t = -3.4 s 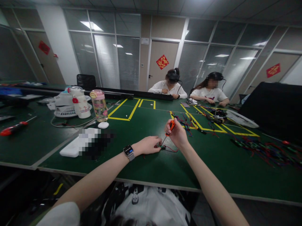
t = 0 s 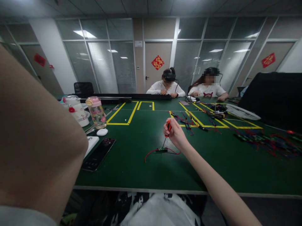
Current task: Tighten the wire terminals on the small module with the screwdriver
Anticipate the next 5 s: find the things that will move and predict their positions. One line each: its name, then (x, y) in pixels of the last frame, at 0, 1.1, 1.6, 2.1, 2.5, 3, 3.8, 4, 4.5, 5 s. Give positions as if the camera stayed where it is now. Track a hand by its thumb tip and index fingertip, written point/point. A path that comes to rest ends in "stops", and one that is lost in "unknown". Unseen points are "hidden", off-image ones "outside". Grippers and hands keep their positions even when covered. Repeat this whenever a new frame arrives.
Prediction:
right hand: (170, 120)/(167, 123) (171, 120)/(167, 122) (172, 119)/(170, 125) (171, 121)/(167, 124) (171, 120)/(169, 123) (173, 121)/(170, 125) (171, 120)/(169, 124) (169, 122)/(168, 125) (163, 121)/(163, 122) (161, 119)/(159, 121)

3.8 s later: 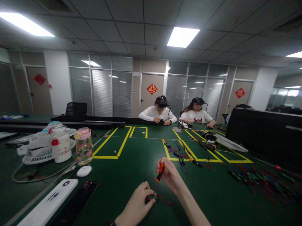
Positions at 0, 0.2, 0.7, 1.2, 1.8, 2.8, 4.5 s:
right hand: (163, 161)/(162, 164) (161, 163)/(161, 165) (156, 162)/(156, 162) (154, 161)/(151, 161) (156, 165)/(154, 164) (160, 165)/(155, 162) (162, 165)/(160, 162)

